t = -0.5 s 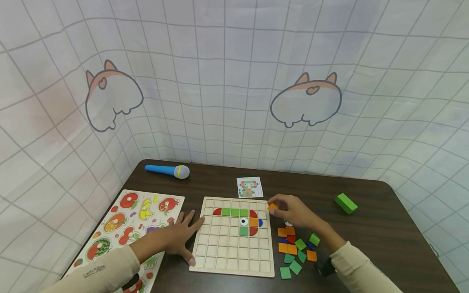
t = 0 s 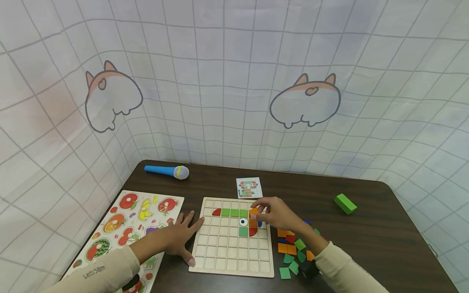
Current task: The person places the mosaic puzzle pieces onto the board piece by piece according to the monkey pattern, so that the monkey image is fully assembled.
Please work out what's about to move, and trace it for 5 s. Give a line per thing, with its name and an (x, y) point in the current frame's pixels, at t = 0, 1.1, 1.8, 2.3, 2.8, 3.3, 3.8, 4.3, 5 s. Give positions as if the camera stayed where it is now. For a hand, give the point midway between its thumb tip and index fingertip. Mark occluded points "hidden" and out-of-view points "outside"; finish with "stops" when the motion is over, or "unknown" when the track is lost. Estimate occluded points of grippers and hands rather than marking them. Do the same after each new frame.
orange square tile: (254, 212) (215, 219) stops
blue semicircle tile: (311, 246) (311, 246) (311, 246) (311, 246) (311, 246) (310, 246) (310, 245) (310, 245) (306, 235)
right hand: (250, 211) (216, 218) (217, 219) (229, 211) (263, 215) (283, 228) (301, 238) (303, 240) (301, 233)

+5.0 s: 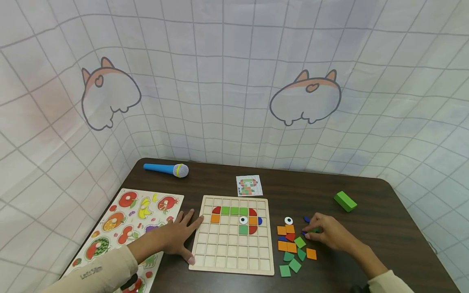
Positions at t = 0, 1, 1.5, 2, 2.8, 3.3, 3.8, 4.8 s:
blue semicircle tile: (306, 233) (297, 224) (260, 218) hidden hidden (210, 216) stops
right hand: (301, 230) (293, 221) (256, 215) (220, 213) (208, 214) (208, 215) (208, 215) (260, 203)

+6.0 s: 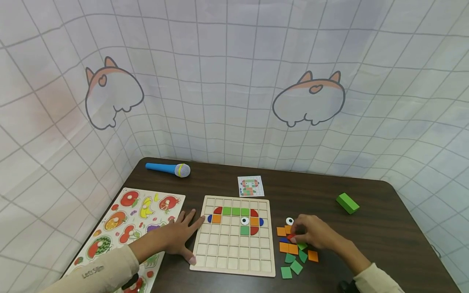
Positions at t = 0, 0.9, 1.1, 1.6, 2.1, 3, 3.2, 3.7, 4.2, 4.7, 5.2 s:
red quarter-circle tile: (292, 238) (295, 233) (294, 232) (296, 232) (294, 228) (285, 225) (275, 226) (250, 230) (228, 229) (217, 226) (218, 227)
right hand: (288, 233) (290, 230) (289, 228) (290, 228) (290, 227) (276, 226) (265, 227) (243, 232) (224, 227) (215, 225) (217, 224)

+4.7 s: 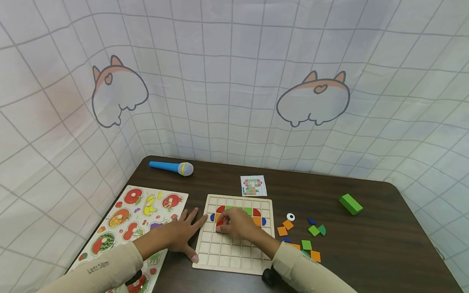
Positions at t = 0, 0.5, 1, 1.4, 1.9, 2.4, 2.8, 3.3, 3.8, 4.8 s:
right hand: (217, 224) (220, 223) (219, 226) (219, 225) (221, 224) (221, 224) (228, 219) (270, 215) (304, 223) (308, 227)

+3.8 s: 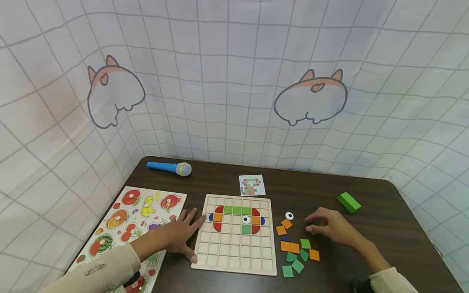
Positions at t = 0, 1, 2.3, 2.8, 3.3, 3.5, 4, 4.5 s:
light green square tile: hidden (312, 229) (239, 224) (229, 226) stops
right hand: (302, 222) (307, 226) (238, 221) (229, 224) (227, 225) (229, 222) (271, 210) (285, 214)

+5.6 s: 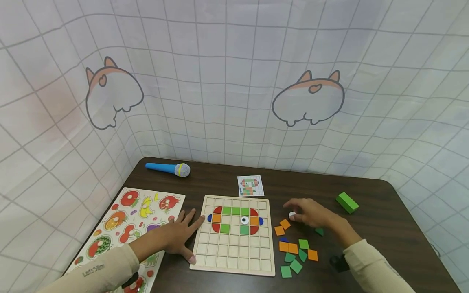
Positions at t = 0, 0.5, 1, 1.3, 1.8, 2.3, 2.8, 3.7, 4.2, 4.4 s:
round white eye tile: (292, 216) (277, 216) (254, 217) (243, 218) (229, 216) (225, 218) stops
right hand: (284, 209) (268, 217) (248, 218) (239, 214) (226, 213) (223, 217) (224, 217) (224, 216) (228, 211) (236, 205)

